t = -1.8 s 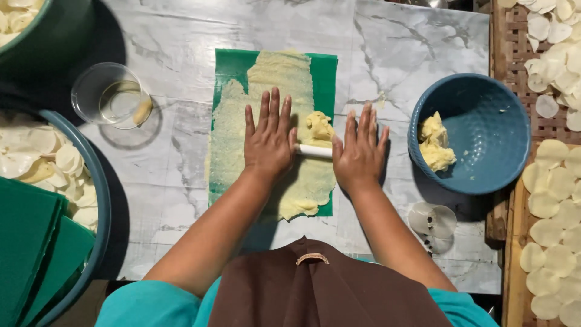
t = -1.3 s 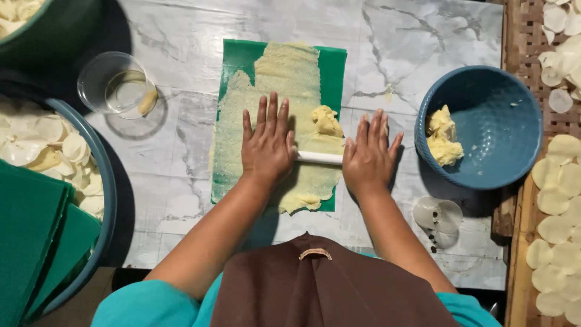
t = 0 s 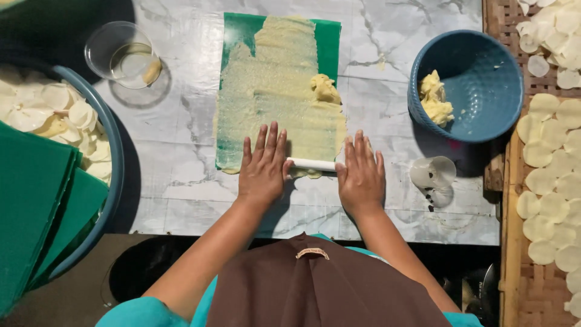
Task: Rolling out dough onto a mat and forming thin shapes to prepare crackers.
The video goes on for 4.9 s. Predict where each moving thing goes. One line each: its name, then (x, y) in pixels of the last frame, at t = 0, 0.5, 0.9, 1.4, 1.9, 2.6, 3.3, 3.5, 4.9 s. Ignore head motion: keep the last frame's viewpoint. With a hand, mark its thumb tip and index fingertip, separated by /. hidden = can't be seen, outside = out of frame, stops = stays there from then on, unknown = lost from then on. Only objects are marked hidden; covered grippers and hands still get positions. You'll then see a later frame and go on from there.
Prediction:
white rolling pin: (313, 164) (325, 143) (318, 88) (317, 94) (320, 90) (320, 94) (318, 98) (316, 106) (311, 112)
left hand: (291, 161)/(284, 131) (288, 145)/(297, 124) (291, 87)/(291, 62) (292, 74)/(287, 48) (299, 60)/(290, 27) (299, 58)/(289, 29) (295, 70)/(289, 38) (290, 89)/(288, 58) (287, 70)/(278, 45)
right hand: (338, 163)/(348, 138) (357, 156)/(353, 138) (343, 94)/(344, 74) (345, 80)/(352, 83) (354, 63)/(358, 83) (340, 68)/(360, 45) (343, 83)/(358, 61) (337, 106)/(354, 85) (337, 74)/(353, 53)

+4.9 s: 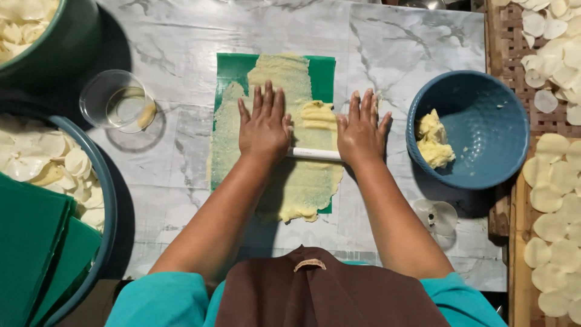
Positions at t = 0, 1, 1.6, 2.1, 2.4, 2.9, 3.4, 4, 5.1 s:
white rolling pin: (314, 153) (317, 183) (316, 199) (316, 201) (314, 170) (317, 138) (312, 146) (311, 122) (313, 127)
left hand: (289, 115)/(280, 89) (295, 166)/(283, 138) (288, 189)/(282, 159) (277, 200)/(287, 188) (296, 167)/(283, 139) (294, 92)/(278, 69) (289, 139)/(284, 116) (292, 100)/(283, 73) (292, 119)/(281, 92)
right hand: (340, 116)/(355, 94) (342, 169)/(352, 146) (344, 191)/(352, 165) (351, 208)/(347, 189) (334, 162)/(350, 138) (331, 93)/(352, 68) (330, 158)/(331, 142) (329, 116)/(346, 90) (323, 135)/(344, 108)

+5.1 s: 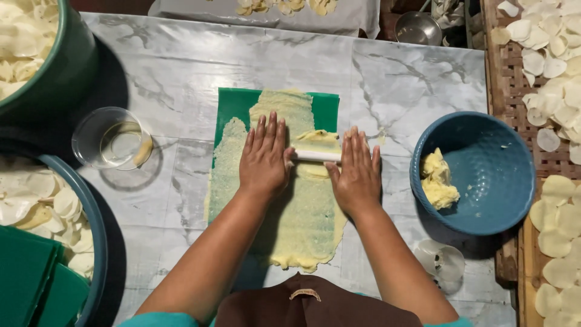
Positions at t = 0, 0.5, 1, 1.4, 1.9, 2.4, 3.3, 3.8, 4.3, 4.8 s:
white rolling pin: (315, 155) (310, 147) (313, 165) (313, 175) (313, 177) (318, 188) (313, 204) (305, 133) (314, 129) (312, 125)
left hand: (293, 148)/(282, 121) (292, 118)/(278, 92) (293, 118)/(275, 92) (288, 160)/(281, 131) (287, 151)/(275, 122) (290, 150)/(271, 120) (276, 206)/(281, 198) (279, 145)/(289, 123) (298, 131)/(294, 102) (300, 115)/(292, 90)
right hand: (325, 163)/(346, 135) (322, 133)/(344, 104) (342, 125)/(358, 108) (335, 170)/(348, 144) (339, 153)/(348, 131) (345, 151)/(360, 131) (350, 222)/(343, 207) (338, 145)/(339, 123) (331, 137)/(348, 110) (332, 121)/(352, 100)

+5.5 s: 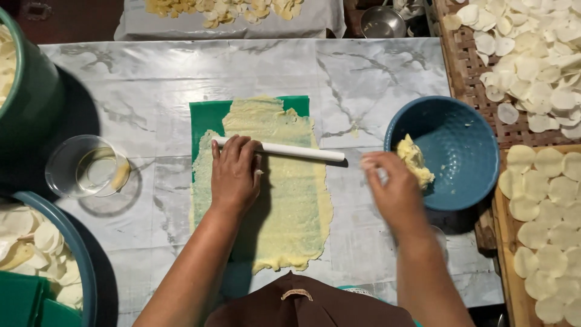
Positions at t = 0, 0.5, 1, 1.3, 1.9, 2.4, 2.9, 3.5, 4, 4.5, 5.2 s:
white rolling pin: (279, 149) (279, 156) (279, 156) (279, 156) (279, 156) (279, 156) (279, 156) (275, 159) (286, 131) (291, 118) (290, 116)
small piece of yellow dough: hidden hidden hidden hidden hidden (434, 144) (395, 113) (289, 122) (292, 111) stops
left hand: (261, 161)/(257, 142) (389, 166)/(389, 131) (415, 170)/(414, 135) (412, 166)/(403, 141) (405, 153)/(400, 142) (404, 151)/(403, 149) (381, 161)/(390, 121) (241, 173)/(242, 152) (262, 134)/(259, 124) (270, 120)/(265, 100) (269, 106)/(258, 86)
right hand: (366, 169)/(361, 164) (407, 150)/(419, 136) (424, 149)/(425, 142) (416, 151)/(417, 142) (404, 156)/(412, 139) (444, 145)/(447, 132) (393, 125)/(406, 93) (301, 125)/(298, 113) (308, 140)/(314, 125) (307, 123)/(317, 96) (304, 101)/(323, 80)

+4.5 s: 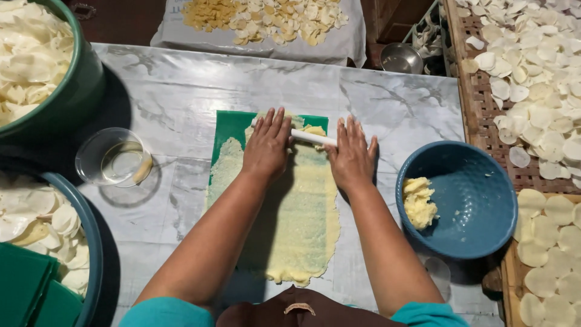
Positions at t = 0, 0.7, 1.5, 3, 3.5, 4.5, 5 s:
white rolling pin: (310, 137) (310, 135) (309, 137) (303, 113) (301, 126) (300, 160) (308, 175)
left hand: (291, 138)/(289, 117) (293, 125)/(285, 104) (289, 133)/(286, 110) (280, 103)/(272, 83) (277, 132)/(268, 103) (277, 155)/(269, 129) (289, 158)/(283, 132)
right hand: (327, 145)/(340, 121) (327, 124)/(348, 106) (327, 141)/(344, 117) (325, 102)/(348, 87) (318, 142)/(344, 114) (325, 159)/(337, 136) (330, 156)/(343, 138)

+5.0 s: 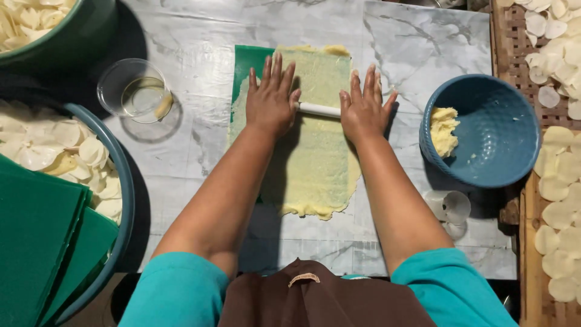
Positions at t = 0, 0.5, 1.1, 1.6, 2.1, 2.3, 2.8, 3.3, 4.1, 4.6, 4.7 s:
white rolling pin: (319, 110) (317, 142) (322, 169) (317, 172) (317, 172) (317, 172) (317, 172) (317, 172) (317, 172) (311, 170) (297, 169)
small piece of yellow dough: hidden hidden hidden hidden hidden hidden (451, 128) (445, 124) (496, 116) (329, 121) (295, 109)
left hand: (299, 91)/(293, 65) (294, 161)/(290, 133) (284, 172)/(287, 154) (346, 162)/(342, 137) (448, 159)/(456, 111) (443, 147)/(443, 121) (449, 135)/(432, 126) (439, 130)/(432, 128) (456, 138)/(463, 94) (268, 161)/(269, 143) (256, 163)/(255, 146)
right hand: (342, 91)/(355, 73) (343, 169)/(350, 144) (374, 200)/(369, 187) (436, 136)/(446, 109) (450, 134)/(449, 117) (434, 133)/(440, 124) (452, 133)/(448, 126) (439, 129)/(444, 117) (497, 128)/(508, 114) (334, 123)/(340, 101) (299, 109)/(307, 96)

